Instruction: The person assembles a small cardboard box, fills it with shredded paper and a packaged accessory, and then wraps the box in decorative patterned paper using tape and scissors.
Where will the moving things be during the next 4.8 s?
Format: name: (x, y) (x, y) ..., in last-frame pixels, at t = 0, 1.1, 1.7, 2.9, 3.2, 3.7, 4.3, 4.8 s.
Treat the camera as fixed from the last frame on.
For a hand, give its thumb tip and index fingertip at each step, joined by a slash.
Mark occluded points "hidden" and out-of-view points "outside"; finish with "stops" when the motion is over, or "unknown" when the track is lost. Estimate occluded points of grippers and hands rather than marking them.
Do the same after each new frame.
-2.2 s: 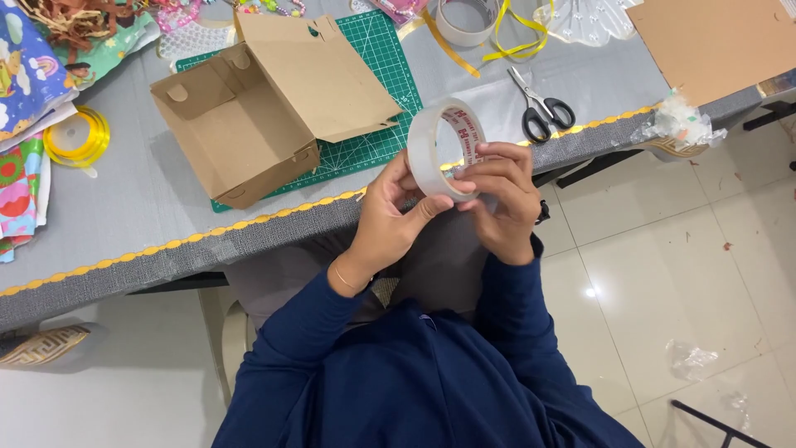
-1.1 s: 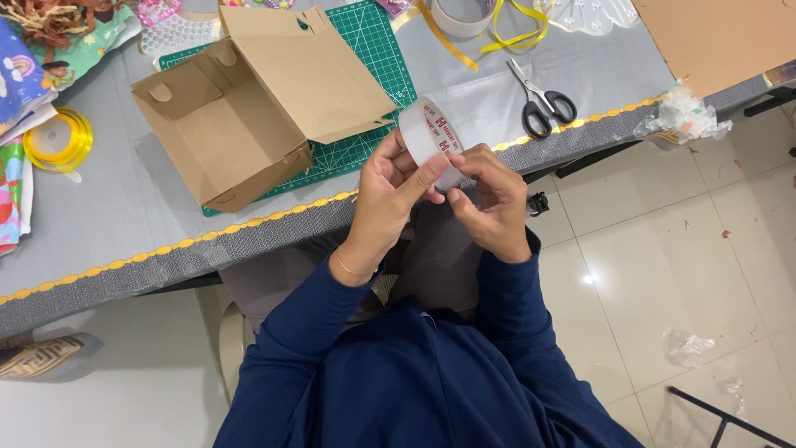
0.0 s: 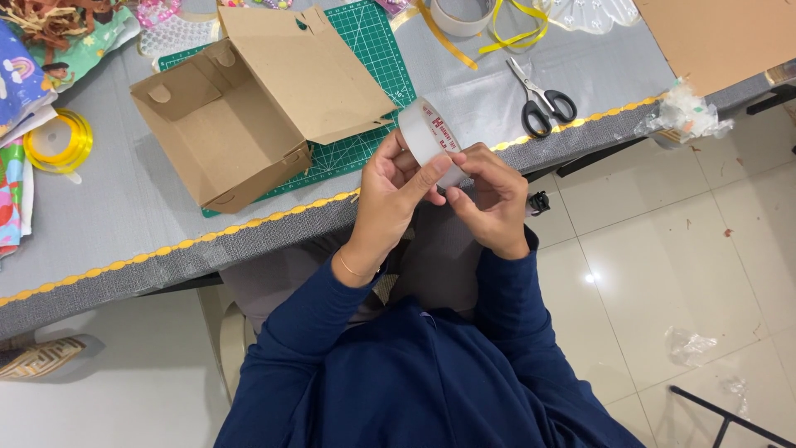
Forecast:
clear tape roll: (432, 142) (461, 118) (463, 123) (439, 132) (438, 130) (439, 147) stops
black-handled scissors: (540, 100) (540, 100) (540, 100) (540, 100) (540, 100) (540, 100) (518, 126) (508, 138)
left hand: (448, 158)/(434, 144) (441, 158)/(443, 151) (430, 144)/(424, 144) (438, 146)/(433, 132) (436, 140)/(434, 140) (440, 138)/(438, 143) (448, 153)/(440, 128) (449, 155)/(444, 127)
right hand: (446, 183)/(448, 171) (447, 166)/(469, 127) (447, 163)/(467, 126) (439, 157)/(466, 113) (438, 157)/(465, 113) (443, 156)/(465, 125) (530, 147)/(538, 131) (519, 159)/(515, 119)

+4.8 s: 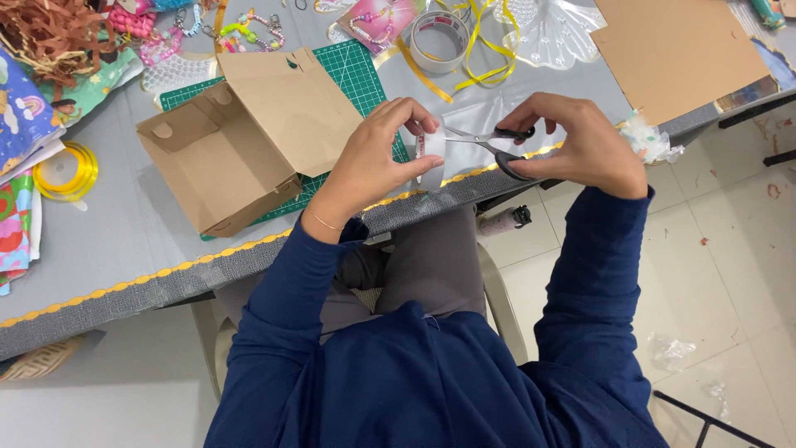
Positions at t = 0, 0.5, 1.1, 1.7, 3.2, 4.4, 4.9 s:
black-handled scissors: (495, 144) (483, 140) (483, 133) (486, 140) stops
small brown cardboard box: (251, 139) (251, 139) (251, 139) (251, 139) (229, 163) (242, 154) (236, 151)
left hand: (439, 161)/(434, 134) (439, 161)/(434, 136) (437, 160)/(431, 96) (433, 152)/(407, 85) (287, 215)/(282, 203) (282, 207)/(291, 217) (311, 202)/(284, 182)
right hand: (507, 165)/(503, 127) (497, 160)/(490, 123) (491, 161)/(488, 111) (448, 161)/(448, 136) (305, 182)/(283, 171) (323, 176)/(290, 166) (313, 177)/(273, 158)

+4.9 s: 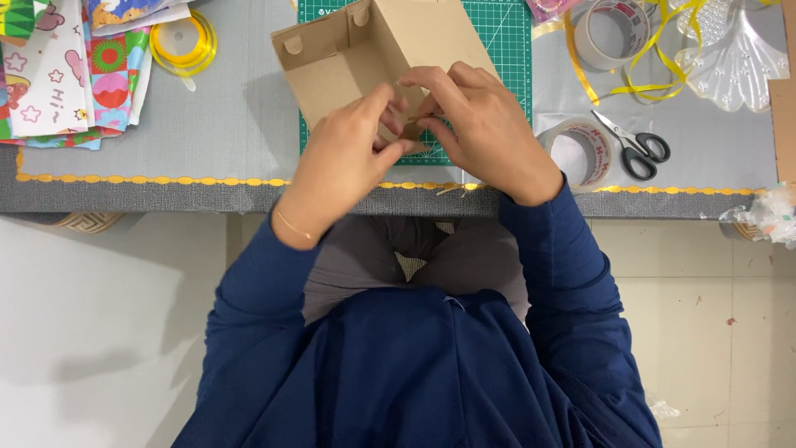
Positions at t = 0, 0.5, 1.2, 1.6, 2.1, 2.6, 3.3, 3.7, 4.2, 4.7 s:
left hand: (417, 147)/(399, 116) (404, 124)/(401, 130) (408, 128)/(403, 126) (401, 135)/(403, 128) (405, 129)/(403, 129) (402, 126)/(402, 126) (402, 131)/(398, 132) (390, 129)/(388, 117) (417, 120)/(412, 126) (393, 121)/(393, 128)
right hand: (429, 121)/(407, 86) (422, 115)/(426, 110) (423, 120)/(423, 122) (422, 115)/(422, 120) (421, 116)/(419, 118) (419, 118)/(427, 81) (415, 121)/(421, 121) (414, 113)/(421, 125) (429, 153)/(425, 139) (412, 138)/(415, 152)

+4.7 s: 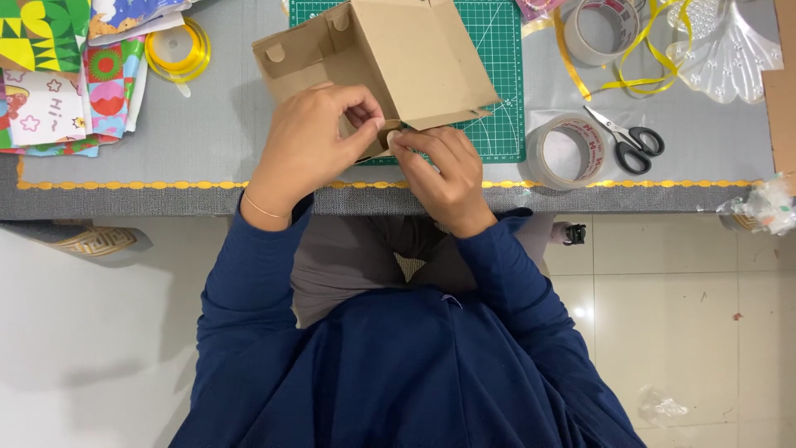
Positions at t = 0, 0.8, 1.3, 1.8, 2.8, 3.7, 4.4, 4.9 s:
small brown cardboard box: (373, 70) (361, 70) (360, 72) (357, 73) (356, 74) (355, 85) (364, 68) (382, 52)
left hand: (377, 122)/(378, 128) (379, 132)/(378, 135) (378, 125)/(375, 128) (380, 128)/(385, 124) (377, 130)/(377, 134) (372, 160)/(349, 118) (250, 65)/(259, 56) (249, 78)/(276, 54)
right hand: (396, 137)/(399, 151) (400, 136)/(396, 145) (401, 143)/(399, 153) (390, 157)/(389, 153) (391, 143)/(391, 154) (419, 133)/(391, 137) (468, 87)/(455, 76) (524, 33)/(513, 27)

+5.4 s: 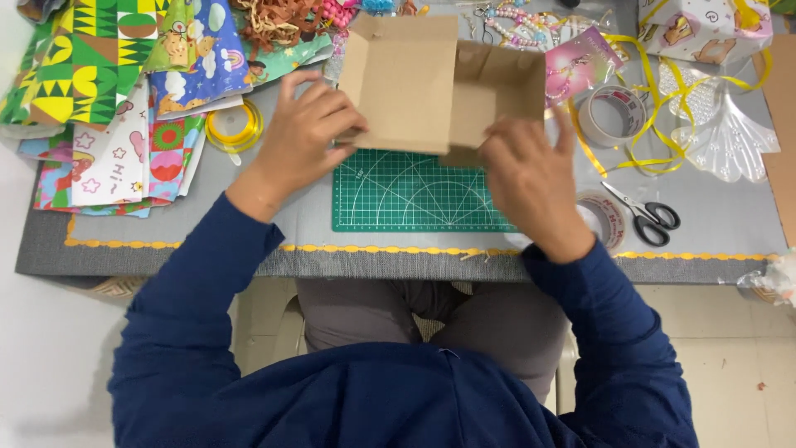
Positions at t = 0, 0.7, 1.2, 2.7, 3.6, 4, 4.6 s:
small brown cardboard box: (445, 92) (483, 57) (489, 58) (480, 54) (483, 54) (479, 53) (461, 62)
left hand: (362, 134)/(361, 128) (411, 130)/(411, 121) (422, 123)/(416, 104) (435, 141)/(426, 133) (442, 154)/(432, 148) (448, 164)/(444, 151) (385, 104)/(378, 103)
right hand: (505, 155)/(488, 158) (447, 126)/(443, 129) (442, 123)/(439, 135) (444, 132)/(442, 138) (450, 131)/(448, 146) (448, 143)/(450, 151) (531, 106)/(529, 132)

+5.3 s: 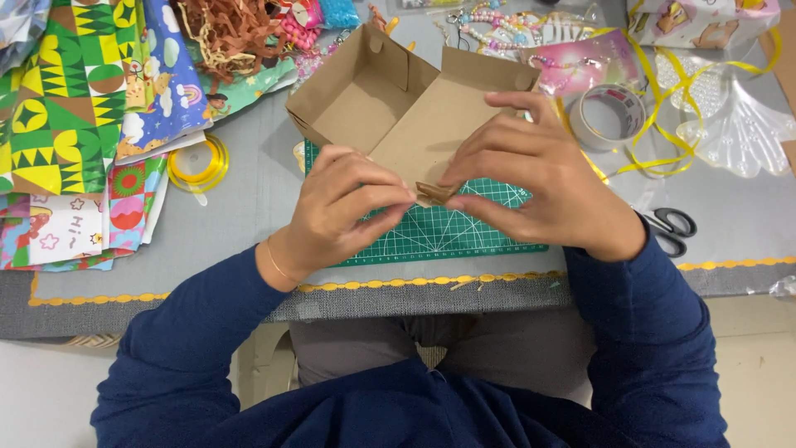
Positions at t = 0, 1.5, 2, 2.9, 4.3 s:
small brown cardboard box: (417, 109) (403, 116) (403, 116) (421, 116) (423, 137)
left hand: (413, 197)/(411, 197) (425, 211)/(412, 220) (421, 205)/(425, 209) (437, 242)/(430, 221) (262, 57)/(270, 48)
right hand: (444, 198)/(447, 186) (425, 213)/(436, 210) (428, 213)/(439, 207) (543, 47)/(550, 13) (419, 66)/(423, 33)

